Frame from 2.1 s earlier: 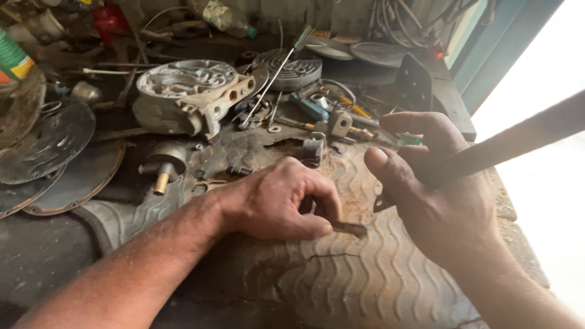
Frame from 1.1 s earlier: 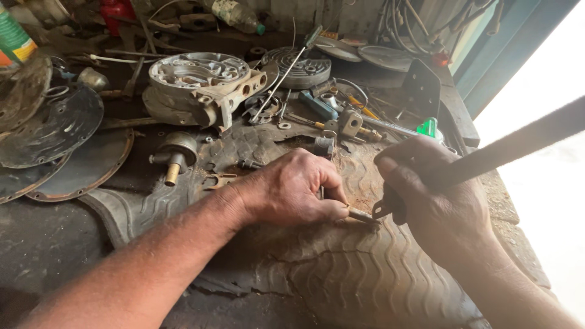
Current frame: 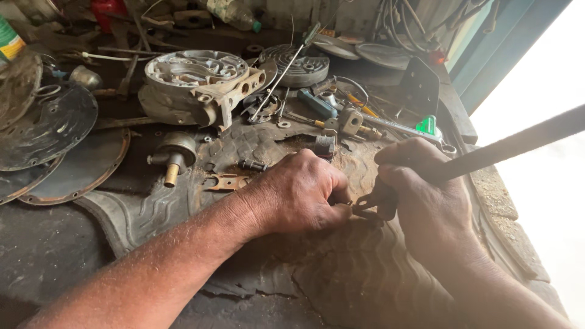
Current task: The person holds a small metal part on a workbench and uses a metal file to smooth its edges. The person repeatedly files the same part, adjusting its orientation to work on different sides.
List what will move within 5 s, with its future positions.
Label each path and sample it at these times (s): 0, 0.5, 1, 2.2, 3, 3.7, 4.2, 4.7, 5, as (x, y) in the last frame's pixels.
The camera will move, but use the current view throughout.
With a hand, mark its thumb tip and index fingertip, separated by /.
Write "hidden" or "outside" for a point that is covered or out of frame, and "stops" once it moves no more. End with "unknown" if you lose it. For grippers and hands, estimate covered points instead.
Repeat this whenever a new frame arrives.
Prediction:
long flat metal file blade: (486, 156) (486, 172) (478, 179) (491, 146) (488, 154) (480, 128) (479, 132) (477, 146) (474, 149)
right hand: (390, 175)/(384, 167) (387, 171)/(381, 161) (384, 175)/(374, 164) (401, 179)/(391, 172) (410, 173)/(394, 161) (385, 177)/(374, 169) (389, 174)/(380, 166) (383, 170)/(375, 161) (375, 167)/(364, 159)

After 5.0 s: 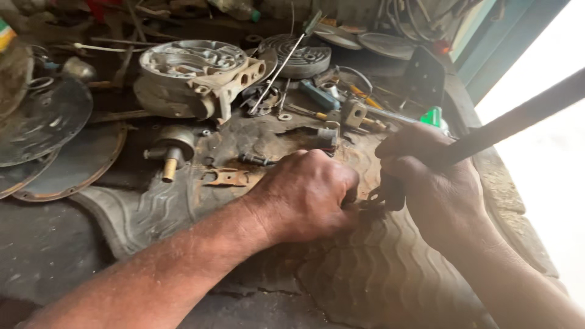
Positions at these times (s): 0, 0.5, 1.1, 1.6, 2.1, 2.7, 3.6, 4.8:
long flat metal file blade: (486, 135) (490, 112) (506, 133) (501, 153) (502, 164) (526, 111) (506, 156) (498, 175)
small metal lever part: (365, 205) (351, 199) (356, 192) (348, 199) (357, 186) (348, 184) (355, 183) (356, 190)
left hand: (356, 211)/(337, 198) (346, 208)/(333, 195) (346, 181)/(351, 176) (346, 182)/(356, 154) (338, 189)/(322, 188) (342, 188)/(338, 185) (348, 192)/(342, 189) (348, 203)/(333, 197)
right hand: (379, 156)/(368, 148) (383, 166)/(373, 156) (410, 153)/(399, 146) (390, 159)/(390, 145) (391, 162)/(403, 160) (470, 105)/(416, 137) (405, 163)/(401, 162) (401, 172)/(394, 165)

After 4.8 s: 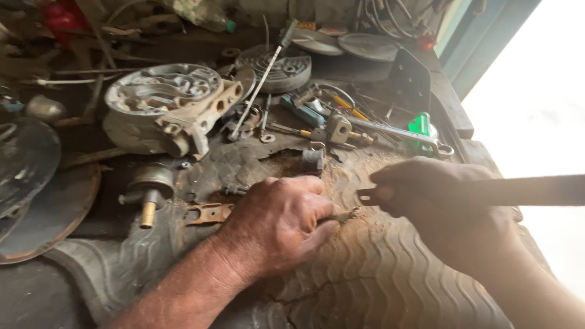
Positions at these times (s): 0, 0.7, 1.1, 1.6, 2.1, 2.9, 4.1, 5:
long flat metal file blade: (483, 193) (474, 193) (476, 204) (482, 196) (474, 185) (478, 177) (463, 196) (470, 178)
small metal lever part: (342, 217) (346, 214) (349, 218) (347, 218) (345, 216) (346, 217) (346, 204) (337, 215)
left hand: (334, 231)/(320, 225) (335, 226)/(328, 224) (334, 226)/(323, 225) (332, 222)/(323, 223) (322, 219)/(329, 219) (318, 214)/(331, 212) (322, 219)/(332, 211) (317, 217)/(321, 211)
right hand: (387, 193)/(380, 185) (359, 202)/(351, 195) (376, 209)/(369, 201) (378, 195)/(371, 191) (358, 194)/(354, 185) (367, 190)/(368, 181) (371, 178)/(362, 173) (355, 194)/(356, 185)

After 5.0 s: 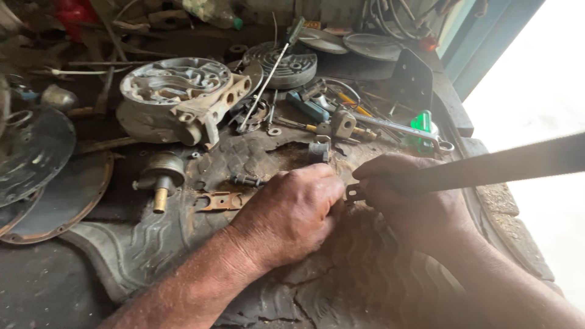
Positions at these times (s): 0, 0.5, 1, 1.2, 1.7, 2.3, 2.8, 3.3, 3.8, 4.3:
long flat metal file blade: (473, 171) (474, 179) (473, 184) (468, 195) (480, 186) (485, 187) (485, 180) (478, 189) (472, 187) (484, 181)
left hand: (325, 206)/(329, 201) (329, 212)/(326, 200) (321, 212)/(322, 200) (332, 207)/(325, 200) (329, 207)/(332, 199) (342, 216)/(339, 208) (337, 210)/(342, 203) (331, 203)/(333, 199) (332, 201)/(332, 199) (331, 213)/(328, 203)
right hand: (361, 187)/(362, 178) (373, 170)/(368, 156) (366, 194)/(359, 180) (365, 198)/(358, 187) (381, 184)/(377, 175) (380, 188)/(376, 177) (384, 182)/(379, 175) (366, 190)/(363, 175) (366, 191)/(361, 179) (374, 177)/(370, 168)

